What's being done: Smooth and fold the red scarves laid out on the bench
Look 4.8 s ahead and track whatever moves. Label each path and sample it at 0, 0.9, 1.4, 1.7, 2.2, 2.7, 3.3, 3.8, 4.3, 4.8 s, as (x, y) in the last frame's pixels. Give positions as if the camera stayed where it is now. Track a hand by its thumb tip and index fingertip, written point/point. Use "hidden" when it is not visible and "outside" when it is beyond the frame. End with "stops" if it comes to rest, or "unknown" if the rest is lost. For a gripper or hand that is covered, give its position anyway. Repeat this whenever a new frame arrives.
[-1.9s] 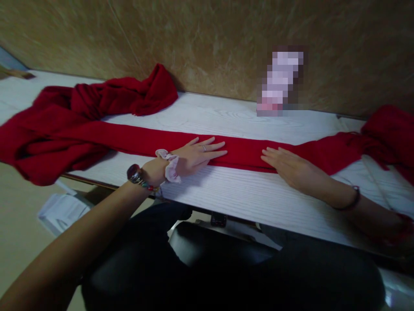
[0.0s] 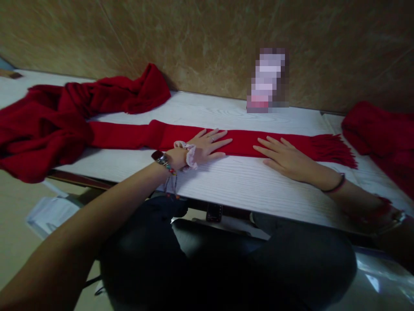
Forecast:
long red fringed scarf: (217, 142) (221, 143) (222, 143) (221, 143) (221, 141) (220, 141) (217, 141) (205, 139) (193, 140) (203, 139)
left hand: (222, 152)/(229, 139) (216, 152)/(226, 143) (215, 152)/(223, 142) (213, 154)/(220, 142) (211, 153)/(217, 142) (230, 149)/(236, 138) (229, 150)/(230, 135) (182, 131)/(183, 121) (158, 141)/(160, 128) (188, 149)/(194, 137)
right hand: (265, 162)/(253, 149) (302, 155)/(286, 143) (306, 151)/(295, 148) (308, 151)/(296, 148) (312, 153)/(292, 146) (271, 152)/(262, 140) (244, 146)/(240, 132) (246, 139)/(241, 127) (226, 146)/(219, 135) (227, 149)/(214, 142)

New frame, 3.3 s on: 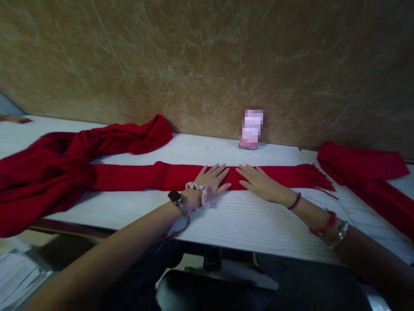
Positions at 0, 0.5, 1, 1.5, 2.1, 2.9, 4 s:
long red fringed scarf: (217, 177) (206, 175) (195, 177) (204, 175) (207, 176) (211, 177) (215, 176)
left hand: (229, 185)/(228, 170) (185, 169)/(185, 160) (161, 179)/(163, 167) (190, 186)/(195, 173) (189, 191)/(197, 178) (199, 189)/(206, 176) (206, 181)/(211, 171)
right hand: (242, 181)/(237, 168) (243, 174)/(237, 163) (226, 181)/(218, 171) (227, 185)/(214, 178) (228, 187)/(216, 181) (230, 187)/(219, 186) (268, 175)/(263, 164)

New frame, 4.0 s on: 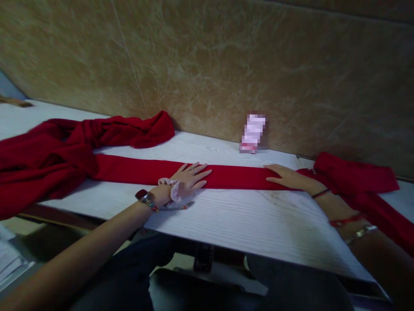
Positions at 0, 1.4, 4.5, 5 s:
long red fringed scarf: (213, 176) (215, 160) (217, 178) (233, 175)
left hand: (205, 180)/(211, 171) (211, 157)/(209, 155) (185, 163)/(185, 156) unknown
right hand: (266, 179)/(262, 169) (300, 148)/(299, 146) unknown

